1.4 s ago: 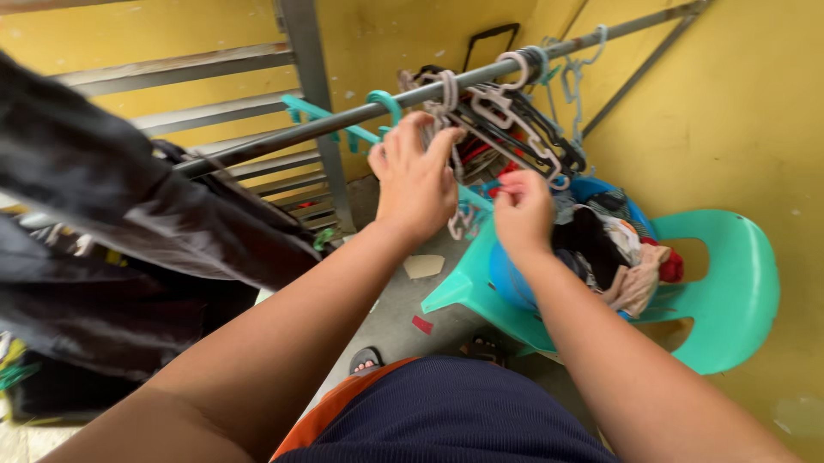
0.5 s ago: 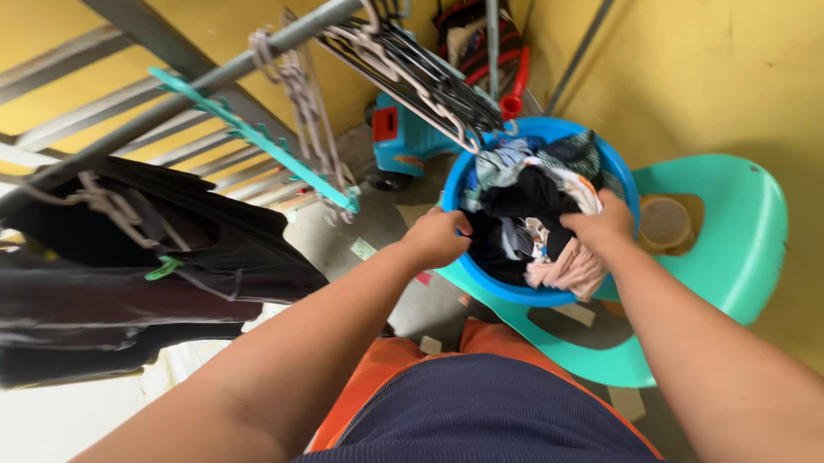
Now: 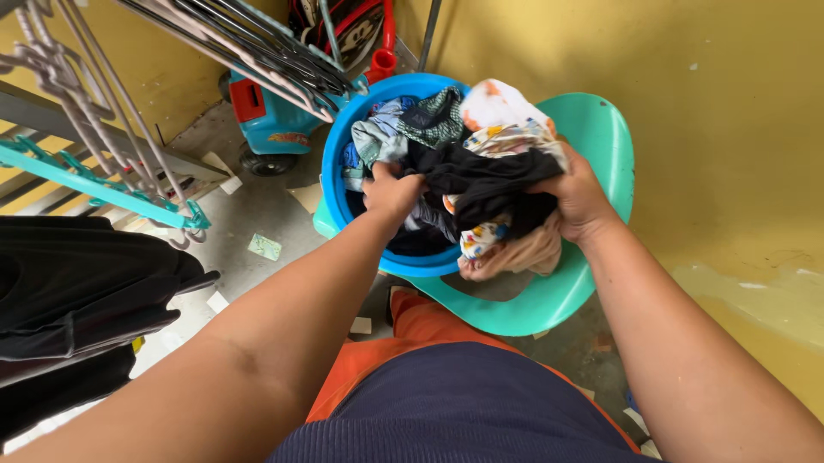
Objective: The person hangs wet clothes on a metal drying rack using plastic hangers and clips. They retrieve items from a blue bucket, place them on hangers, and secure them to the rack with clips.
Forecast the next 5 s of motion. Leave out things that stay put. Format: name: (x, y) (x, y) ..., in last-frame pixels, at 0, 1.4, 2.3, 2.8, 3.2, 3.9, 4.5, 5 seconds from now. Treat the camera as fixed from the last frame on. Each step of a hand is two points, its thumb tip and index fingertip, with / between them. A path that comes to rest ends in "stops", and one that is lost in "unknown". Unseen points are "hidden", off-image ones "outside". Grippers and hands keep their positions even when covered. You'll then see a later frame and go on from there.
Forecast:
dark brown trousers: hidden (434, 142) (444, 146) (456, 118) (468, 99) (476, 43) (402, 158) (428, 114)
bunch of black, floral and peach clothes: (505, 186) (398, 208) (404, 217) (420, 214) (426, 210) (470, 176) hidden hidden
green checked cloth: (433, 118) (463, 188) (468, 202) (490, 212) (505, 198) (540, 123) (442, 225) (442, 225)
blue-grey striped cloth: (379, 136) (382, 124) (387, 143) (387, 143) (389, 135) (381, 211) (324, 251) (180, 355)
left hand: (422, 184)/(391, 167) (403, 167)/(392, 115) (415, 245)/(395, 166) (409, 235)/(385, 160) (408, 208)/(379, 152) (378, 211)/(367, 199) (371, 145)/(366, 153) (363, 113)/(394, 104)
right hand: (527, 182)/(521, 141) (450, 234)/(460, 215) (448, 152)/(462, 138) (484, 117)/(474, 89) (519, 87)/(507, 52) outside (445, 155)/(434, 127) (507, 137)/(473, 119)

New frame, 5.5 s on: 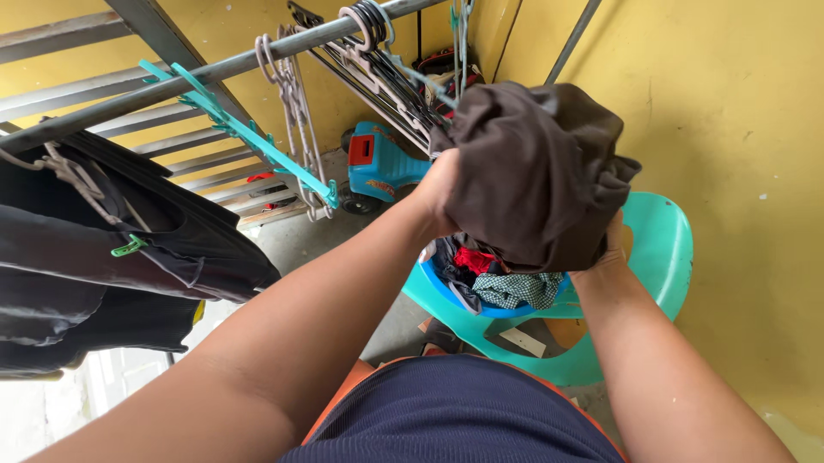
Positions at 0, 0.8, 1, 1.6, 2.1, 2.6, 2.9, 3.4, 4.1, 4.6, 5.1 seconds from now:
dark brown trousers: (534, 174) (444, 142) (317, 171) (262, 200) (244, 188) (228, 206) (282, 224) (224, 254) (154, 247) (211, 220) (261, 172)
left hand: (484, 149)/(514, 159) (383, 113)/(430, 112) (241, 136)/(292, 126) (232, 177)/(241, 186) (109, 150)/(109, 151) (151, 128)/(156, 69) (205, 224)/(249, 235) (28, 128)/(3, 110) outside outside outside
right hand: (604, 165)/(575, 132) (508, 121)/(510, 55) (381, 168)/(389, 114) (321, 179)/(300, 206) (382, 92)/(375, 96) (269, 142)/(265, 128) (308, 119)/(287, 128) (333, 219)/(316, 192) (289, 230)/(295, 251) (364, 92)/(366, 84) outside

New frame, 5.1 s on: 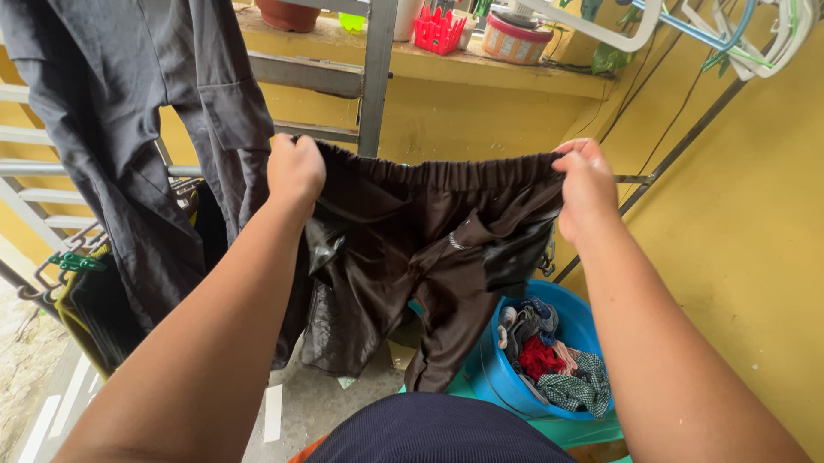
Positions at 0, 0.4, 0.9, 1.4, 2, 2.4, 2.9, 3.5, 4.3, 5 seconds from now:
dark brown trousers: (418, 251) (440, 209) (447, 187) (434, 181) (432, 183) (422, 248) (417, 278) (416, 303) (417, 291) (423, 306)
blue plastic hanger: hidden hidden outside outside outside (522, 58) (486, 140) (436, 155) (475, 179) (458, 206)
mint green clothespin: hidden hidden hidden hidden hidden (430, 46) (372, 145) (403, 180) (465, 223) (459, 247)
left hand: (301, 139)/(299, 139) (361, 31)/(354, 47) (361, 22)/(366, 41) (343, 15)/(342, 36) (326, 25)/(310, 39) (296, 134)/(300, 132) (297, 159)/(291, 174) (398, 170)/(403, 186) (298, 162)/(283, 166) (402, 196)/(379, 183)
right hand: (558, 161)/(561, 149) outside outside outside outside (604, 64)/(566, 107) (621, 182)/(584, 222) (556, 187)/(529, 222) (618, 201)/(596, 243) (570, 197)/(554, 239)

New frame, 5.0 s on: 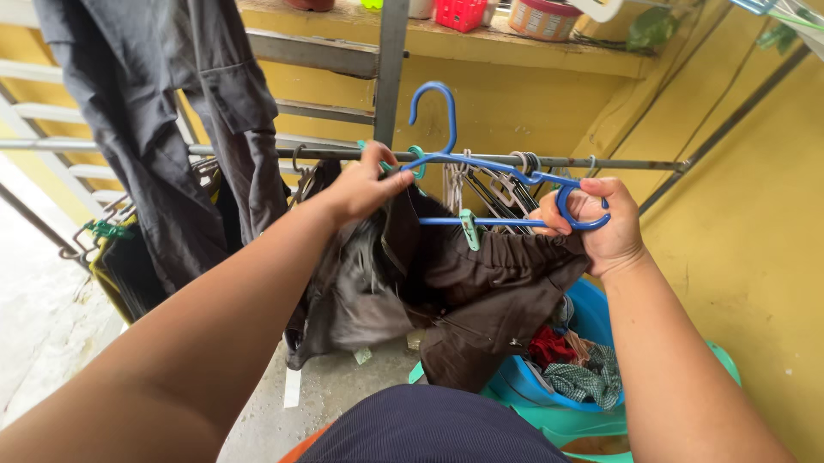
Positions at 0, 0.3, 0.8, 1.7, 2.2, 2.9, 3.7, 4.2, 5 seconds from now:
dark brown trousers: (431, 289) (431, 279) (403, 274) (393, 275) (395, 263) (416, 258) (407, 235) (405, 237) (396, 245)
blue plastic hanger: (470, 186) (458, 122) (506, 118) (483, 130) (438, 102) (435, 131) (419, 113) (426, 137) (442, 166)
mint green clothespin: (470, 230) (442, 165) (438, 190) (441, 187) (504, 235) (589, 217) (552, 147) (574, 91) (482, 164)
left hand: (412, 176)/(389, 161) (391, 145)/(384, 151) (424, 120)/(412, 126) (415, 129)/(400, 128) (375, 114)/(361, 119) (375, 135)/(362, 128) (357, 102)/(340, 97) (386, 125)/(360, 117) (339, 88)/(326, 92)
right hand: (590, 179)/(570, 224) (551, 185)/(525, 175) (452, 209)/(451, 158) (444, 209)/(442, 206) (503, 246)/(488, 249) (551, 218)/(556, 223) (522, 184)/(549, 176) (540, 125)/(562, 108) (475, 170)/(485, 152)

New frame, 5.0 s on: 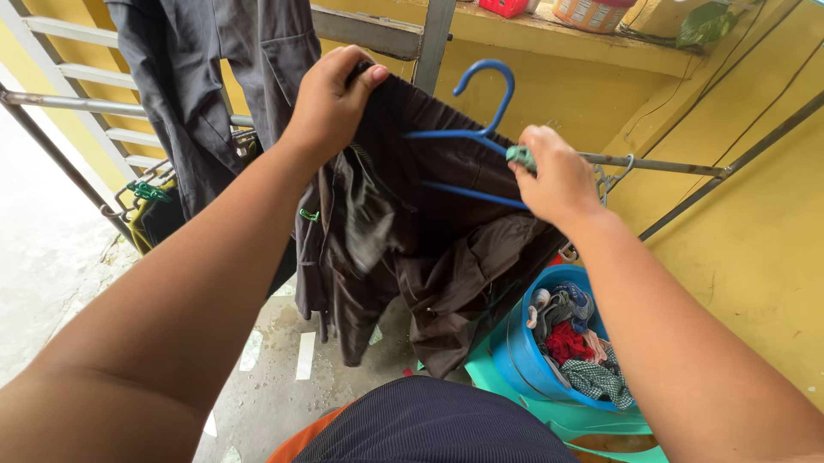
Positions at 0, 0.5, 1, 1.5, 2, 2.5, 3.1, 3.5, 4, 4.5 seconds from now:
dark brown trousers: (425, 231) (426, 238) (422, 233) (414, 225) (411, 237) (409, 249) (471, 246) (504, 235) (522, 228) (518, 227)
blue plastic hanger: (479, 157) (468, 147) (444, 156) (442, 133) (442, 149) (441, 180) (503, 201) (525, 198) (544, 191) (555, 180)
mint green clothespin: (520, 158) (535, 141) (603, 90) (513, 141) (554, 180) (535, 208) (585, 231) (603, 222) (618, 225) (623, 219)
left hand: (388, 67)/(373, 70) (459, 145)/(423, 87) (424, 134)/(423, 121) (422, 115)/(413, 102) (423, 134)/(415, 118) (425, 164)/(418, 150) (487, 189)/(483, 172) (506, 188)/(507, 171) (530, 181)/(530, 165) (539, 167)/(541, 151)
right hand: (512, 164)/(525, 146) (514, 141)/(538, 134) (568, 117)/(589, 102) (511, 171)/(517, 157) (562, 199)/(545, 171) (518, 229)/(520, 173) (626, 239)/(627, 241) (585, 234)/(602, 224) (794, 80)/(791, 86) outside

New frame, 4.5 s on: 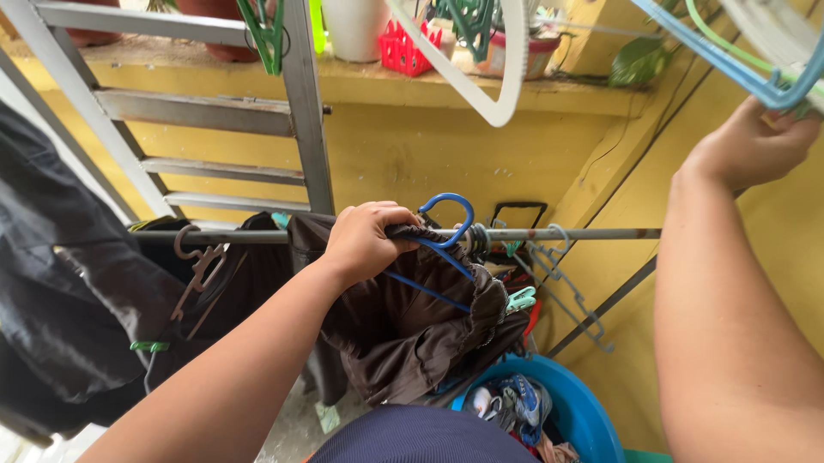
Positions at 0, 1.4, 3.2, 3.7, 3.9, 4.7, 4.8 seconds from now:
dark brown trousers: (399, 322) (293, 374) outside outside outside outside outside
blue plastic hanger: (438, 260) (357, 296) outside outside hidden hidden hidden
mint green clothespin: (520, 300) hidden outside hidden hidden hidden hidden
left hand: (417, 247)/(417, 228) (315, 271)/(332, 260) outside outside outside (4, 330)/(0, 309) (14, 338)/(5, 320)
right hand: (776, 84)/(776, 95) (236, 246)/(241, 230) outside outside outside outside outside

